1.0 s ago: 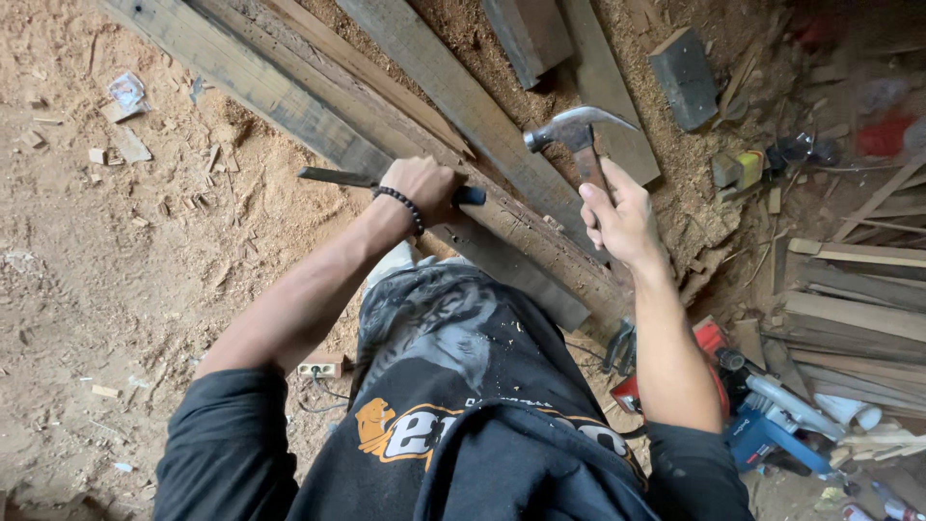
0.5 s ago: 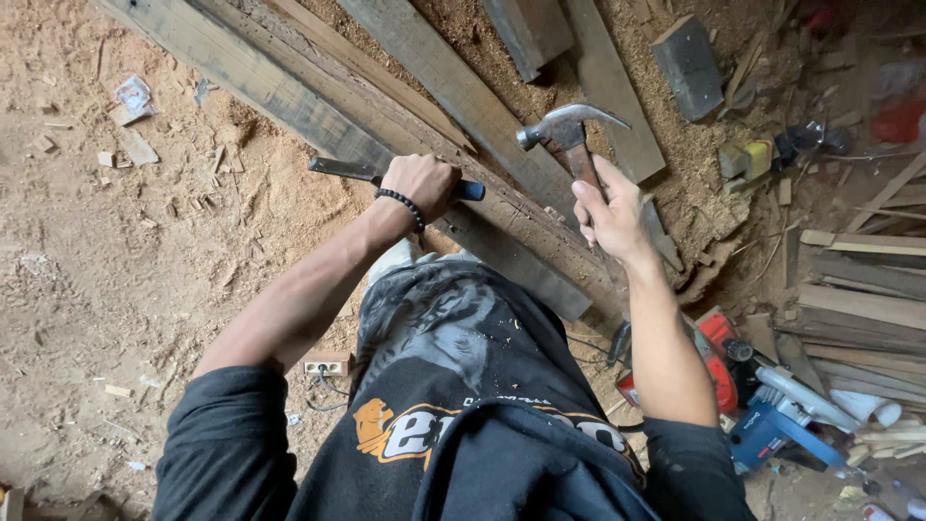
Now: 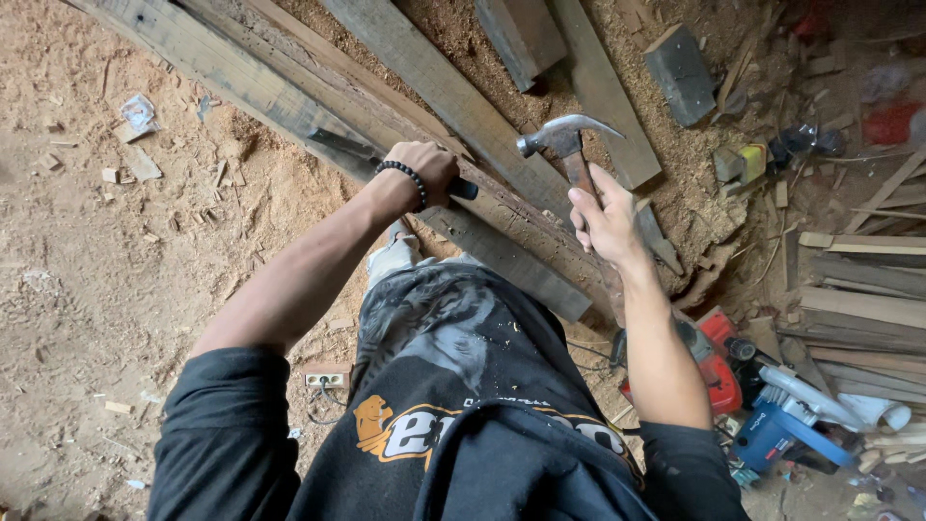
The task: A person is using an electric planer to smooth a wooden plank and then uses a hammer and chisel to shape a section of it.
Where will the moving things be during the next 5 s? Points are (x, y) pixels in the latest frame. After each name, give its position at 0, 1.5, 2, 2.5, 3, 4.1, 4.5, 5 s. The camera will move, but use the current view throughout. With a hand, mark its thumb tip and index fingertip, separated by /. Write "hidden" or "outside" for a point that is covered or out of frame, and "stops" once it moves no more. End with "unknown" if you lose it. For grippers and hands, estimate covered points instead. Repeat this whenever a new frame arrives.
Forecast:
claw hammer with wooden handle: (582, 185) (570, 220) (561, 218) (561, 228) (604, 264) (609, 305) (613, 331) (640, 325)
blue-handled chisel: (394, 165) (402, 159) (395, 160) (408, 145) (555, 205) (600, 279) stops
long gray weathered plank: (318, 127) (318, 127) (318, 127) (318, 127) (318, 127) (375, 170) (377, 173) (369, 167)
left hand: (450, 203)/(450, 185) (451, 186)/(444, 183) (439, 196)/(434, 189) (472, 161)/(463, 157) (621, 191)/(588, 210) (532, 317)/(542, 271) (539, 329)/(541, 271) (544, 322)/(550, 271)
right hand: (575, 200)/(580, 172) (561, 233)/(561, 212) (552, 232)/(549, 217) (551, 245)/(549, 226) (575, 270)/(598, 238) (603, 314)/(621, 305) (609, 331)/(624, 324) (633, 335)/(659, 331)

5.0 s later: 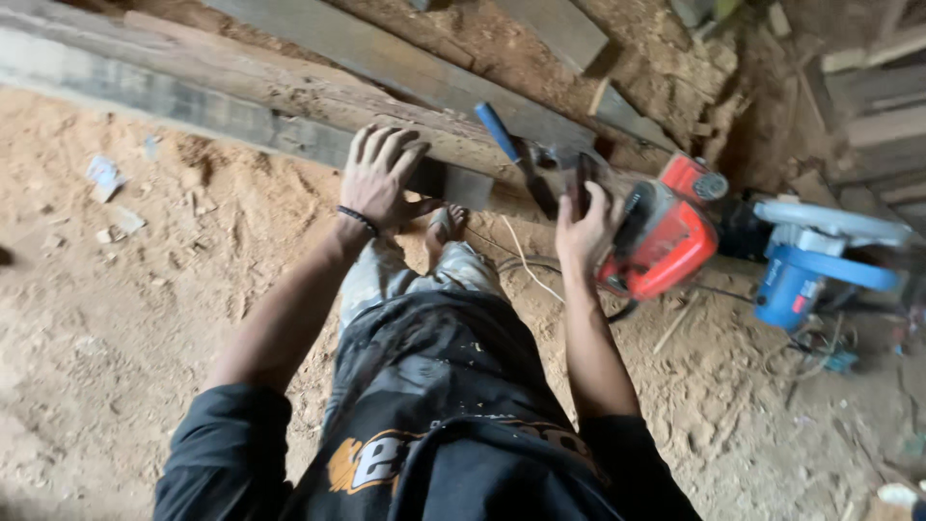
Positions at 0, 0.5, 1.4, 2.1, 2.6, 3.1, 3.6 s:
claw hammer with wooden handle: (577, 195) (571, 203) (571, 203) (571, 203) (564, 217) (562, 205) (562, 205)
long gray weathered plank: (224, 116) (197, 108) (157, 94) (238, 128) stops
black-handled pliers: (581, 190) (581, 190) (581, 190) (590, 200) (595, 206) (597, 199) (374, 146)
left hand: (443, 216)/(425, 155) (295, 158)/(239, 121) (148, 59)/(58, 100) (423, 145)/(428, 92) (555, 230)/(569, 216) (602, 207)/(595, 179) (401, 146)/(411, 143)
right hand: (566, 206)/(590, 190) (396, 178)/(404, 151) (289, 115)/(293, 120) (583, 212)/(591, 199) (593, 226)/(601, 221) (592, 234)/(603, 226) (368, 191)/(380, 185)

